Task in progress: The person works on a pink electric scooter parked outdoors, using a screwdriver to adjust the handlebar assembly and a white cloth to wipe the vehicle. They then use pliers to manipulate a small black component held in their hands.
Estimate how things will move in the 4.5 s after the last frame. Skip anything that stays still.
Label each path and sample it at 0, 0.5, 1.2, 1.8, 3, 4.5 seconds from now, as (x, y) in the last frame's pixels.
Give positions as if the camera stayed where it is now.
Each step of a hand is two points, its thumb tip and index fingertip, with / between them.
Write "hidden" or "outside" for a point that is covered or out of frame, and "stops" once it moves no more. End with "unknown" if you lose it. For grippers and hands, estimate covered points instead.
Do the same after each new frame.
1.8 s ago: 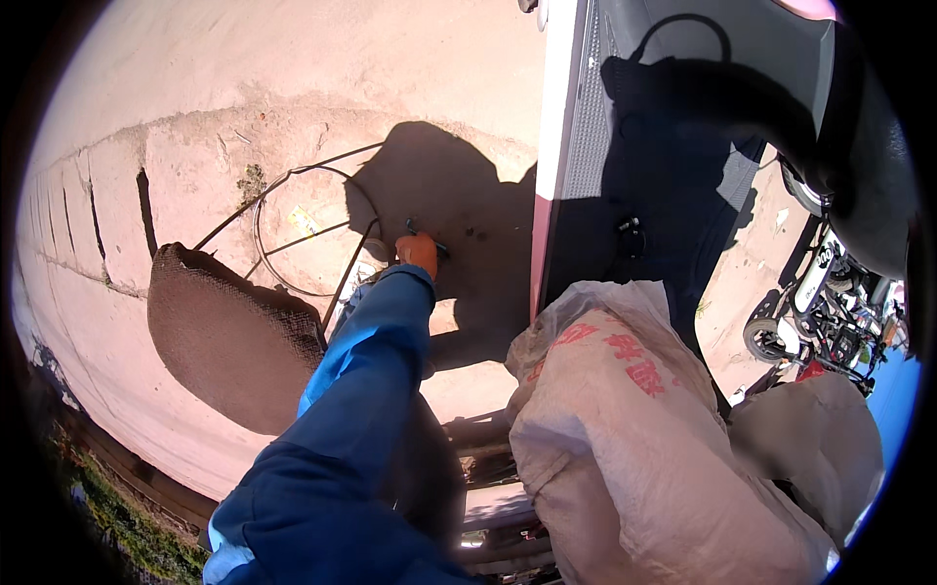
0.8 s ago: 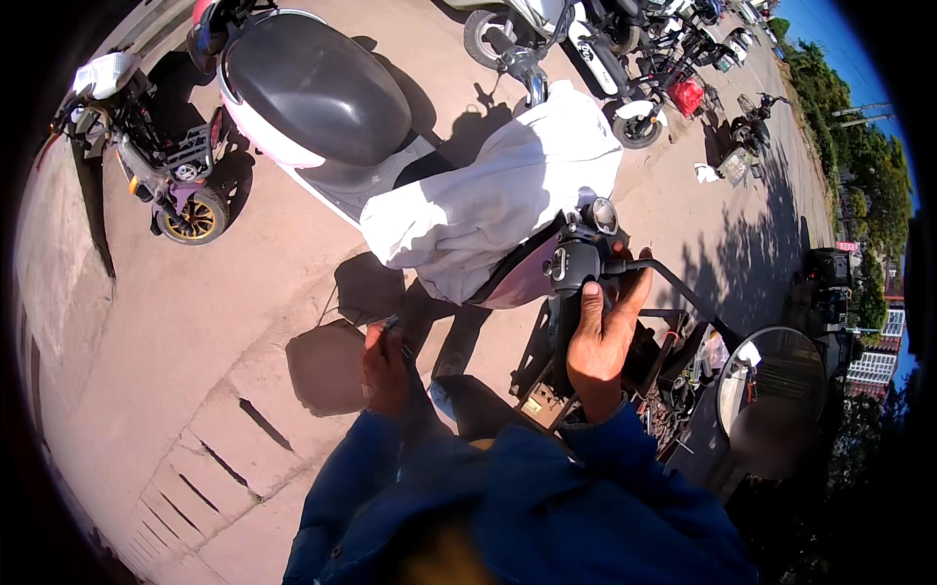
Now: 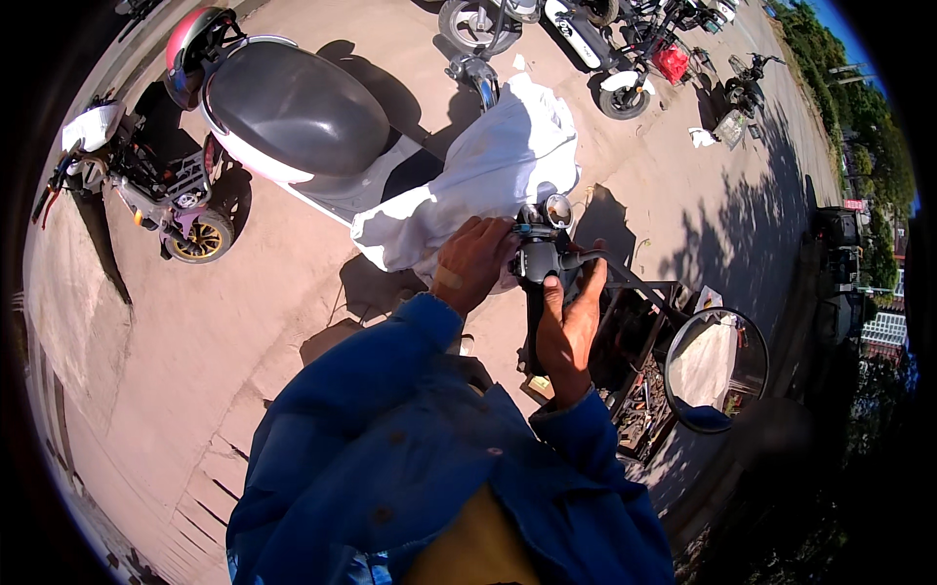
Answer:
teal hex key: (517, 230) (520, 225) (477, 213) (484, 233) (483, 214) (511, 236)
scooter handlebar with round mirror: (539, 260) (533, 257) (522, 237) (532, 244) (535, 254) (561, 253)
left hand: (514, 237)/(513, 225) (507, 229)/(508, 224) (474, 220)/(475, 237) (487, 223)/(472, 229) (456, 199)/(460, 197) (487, 231)/(498, 251)
right hand: (553, 275)/(599, 247) (550, 273)/(587, 247) (524, 267)/(568, 240) (536, 265)/(574, 241) (552, 274)/(594, 246) (521, 255)/(501, 241)

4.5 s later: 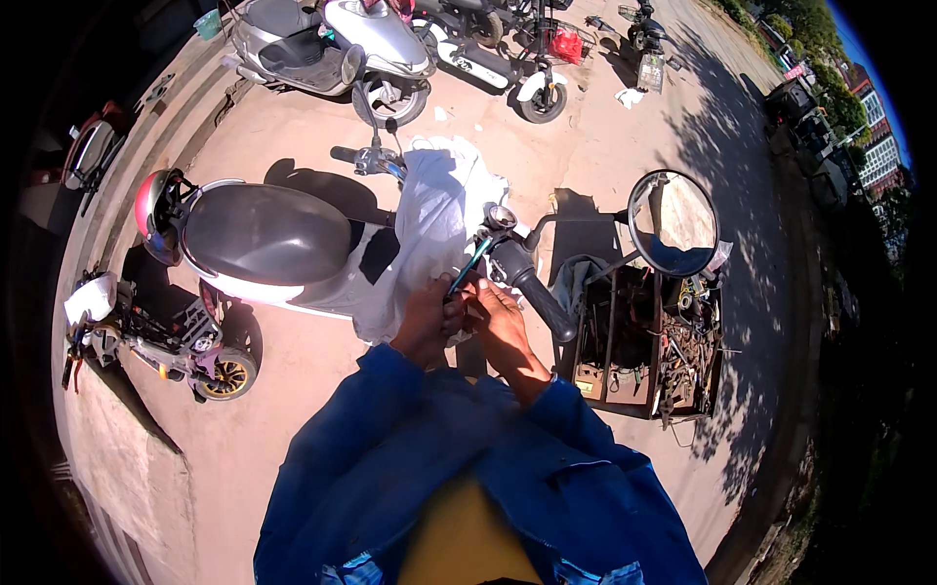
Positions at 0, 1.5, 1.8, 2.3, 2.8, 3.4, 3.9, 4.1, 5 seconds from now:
teal hex key: (467, 269) (463, 255) (459, 250) (454, 256) (452, 259) (456, 254) stops
left hand: (447, 274)/(463, 286) (424, 259)/(440, 244) (411, 270)/(426, 246) (422, 278)/(423, 258) (405, 264)/(415, 255) (422, 272)/(424, 251) (418, 261)/(423, 245) (426, 257)/(429, 251) (446, 254)/(434, 273)
right hand: (481, 280)/(462, 276) (566, 341)/(548, 332) (558, 234)/(549, 222) (508, 223)/(493, 214) stops

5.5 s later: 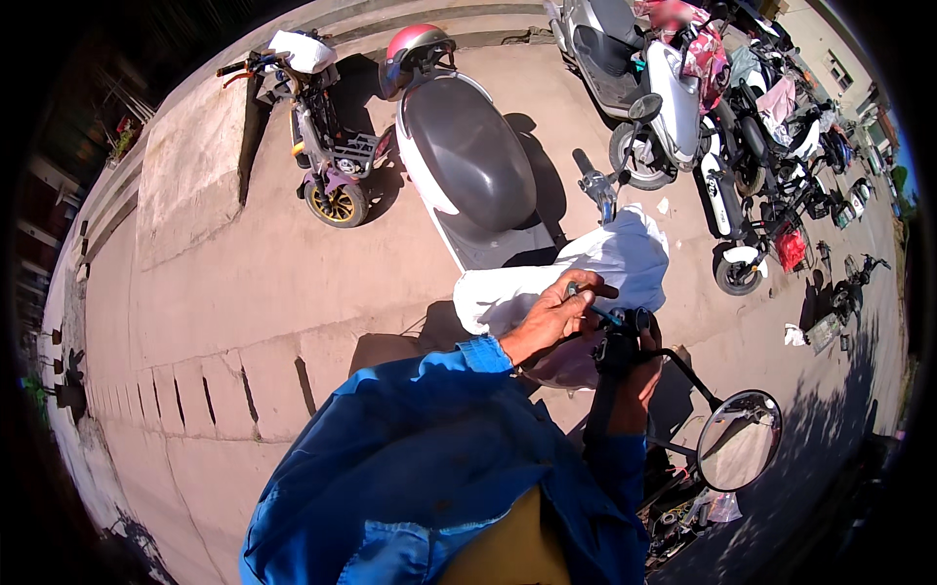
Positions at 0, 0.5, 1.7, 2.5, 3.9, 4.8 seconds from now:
left hand: (587, 290)/(598, 281) (574, 292)/(592, 282) (569, 278)/(588, 279) (579, 284)/(588, 278) (558, 290)/(567, 278) (602, 338)/(601, 327)
right hand: (645, 329)/(639, 309) (647, 335)/(641, 319) (647, 332)/(649, 314) (653, 318)/(647, 302) (633, 332)/(635, 319) (653, 337)/(640, 328)

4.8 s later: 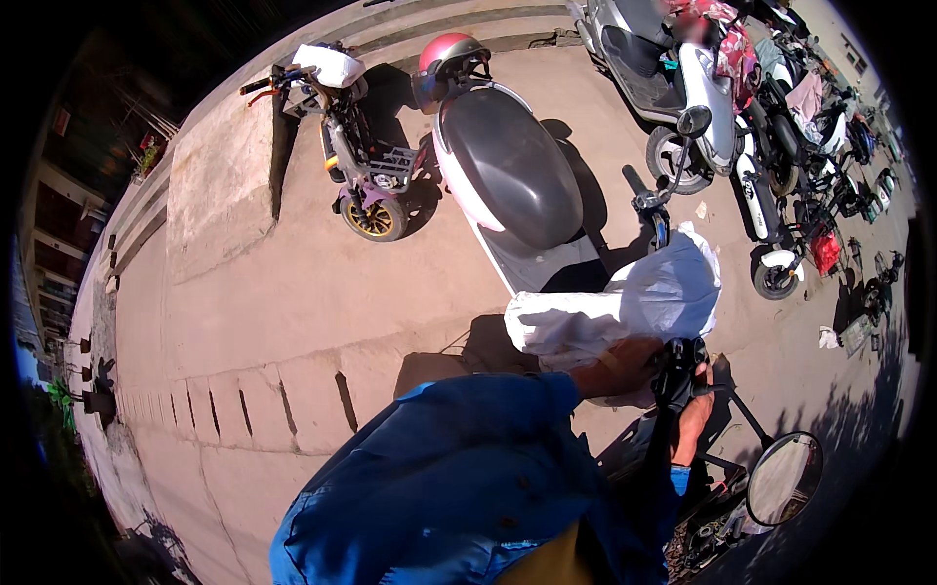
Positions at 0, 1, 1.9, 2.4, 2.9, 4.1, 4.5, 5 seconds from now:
left hand: (655, 361)/(654, 350) (620, 331)/(630, 329) (618, 317)/(624, 334) (602, 323)/(628, 324) (631, 325)/(638, 314) (620, 335)/(634, 319) (613, 321)/(631, 316) (625, 322)/(638, 318)
right hand: (705, 361)/(691, 350) (697, 358)/(688, 345) (698, 353)/(688, 339) (694, 358)/(687, 341) (677, 364)/(686, 345) (679, 363)/(687, 343) (674, 363)/(689, 342) (686, 361)/(688, 343)

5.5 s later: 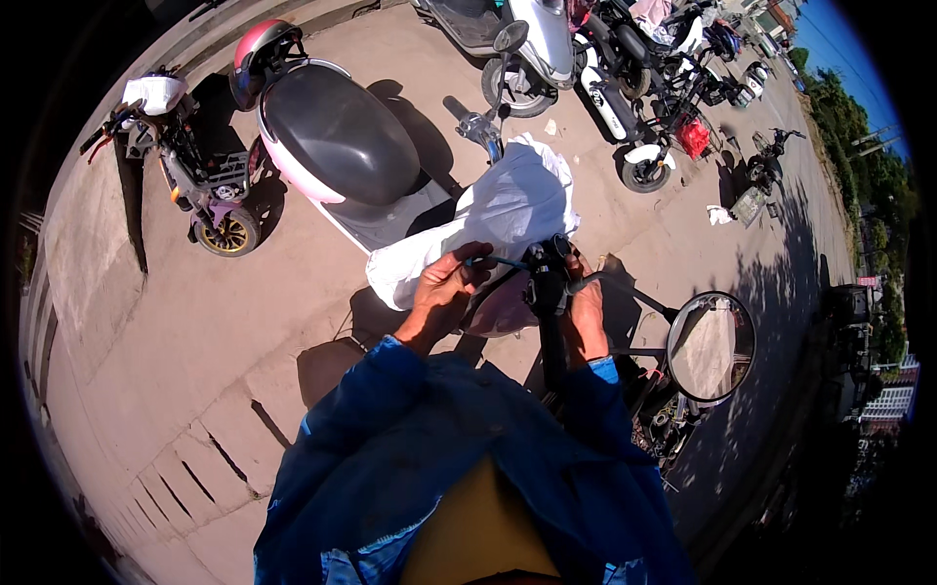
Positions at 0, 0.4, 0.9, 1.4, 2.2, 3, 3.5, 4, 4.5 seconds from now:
teal hex key: (501, 262) (499, 265) (500, 268) (500, 262) (500, 266) (496, 253) (480, 256) (424, 250) (394, 231)
black brake lever assembly: (559, 247) (560, 249) (557, 250) (557, 249) (558, 249) (556, 257) (557, 263) (570, 291) (606, 389)
left hand: (466, 266)/(480, 245) (456, 250)/(476, 243) (464, 252)/(474, 243) (451, 267)/(469, 251) (463, 246)/(476, 245) (479, 241)/(484, 230) (515, 262)/(518, 255) (470, 254)/(460, 249) (402, 246)/(398, 243)
right hand: (571, 254)/(560, 245) (572, 260)/(561, 248) (572, 257)/(558, 247) (570, 258)/(559, 245) (569, 258)/(560, 243) (569, 267)/(561, 252) (565, 272)/(556, 256) (592, 304)/(582, 284) (614, 431)/(609, 418)

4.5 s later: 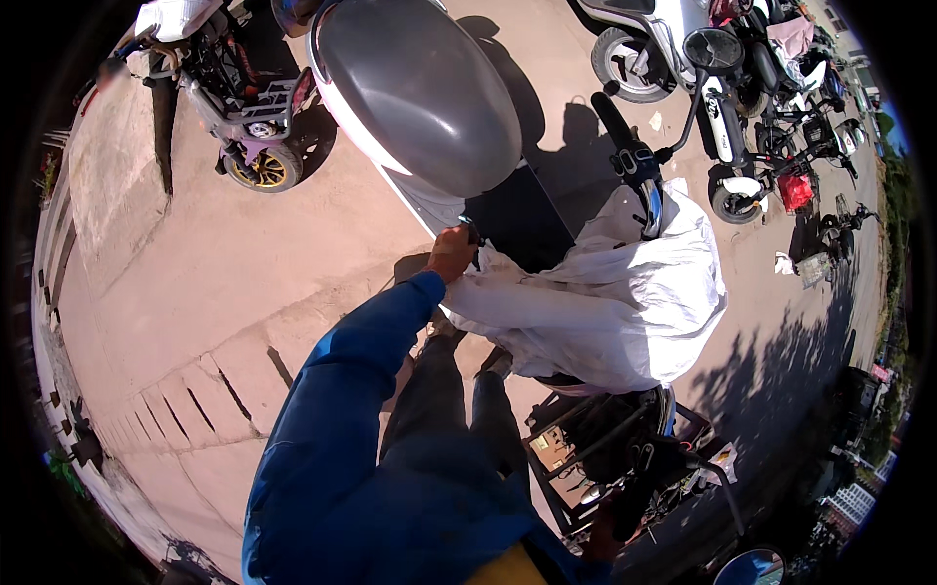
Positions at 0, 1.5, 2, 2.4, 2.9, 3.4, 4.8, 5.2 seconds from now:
teal hex key: (466, 222) (508, 408) (590, 492) (564, 426) hidden hidden hidden hidden
white woven sack: (615, 300) (615, 300) (615, 300) (615, 300) (615, 300) (615, 300) (636, 289) (666, 382)
black brake lever assembly: (644, 461) (578, 529) (567, 548) (605, 520) (621, 511) hidden hidden hidden
left hand: (472, 243)/(468, 237) (491, 412)/(495, 403) (587, 498)/(597, 484) (562, 437)/(561, 428) (599, 397)/(596, 390) (628, 371)/(630, 362) (591, 247)/(571, 206) (726, 286)/(726, 261)
right hand: (636, 505)/(636, 488) (587, 535)/(592, 525) (573, 554)/(578, 546) (603, 523)/(608, 520) (614, 505)/(630, 506) (647, 457)/(655, 447) (684, 497)/(706, 484) (598, 501)/(626, 486)

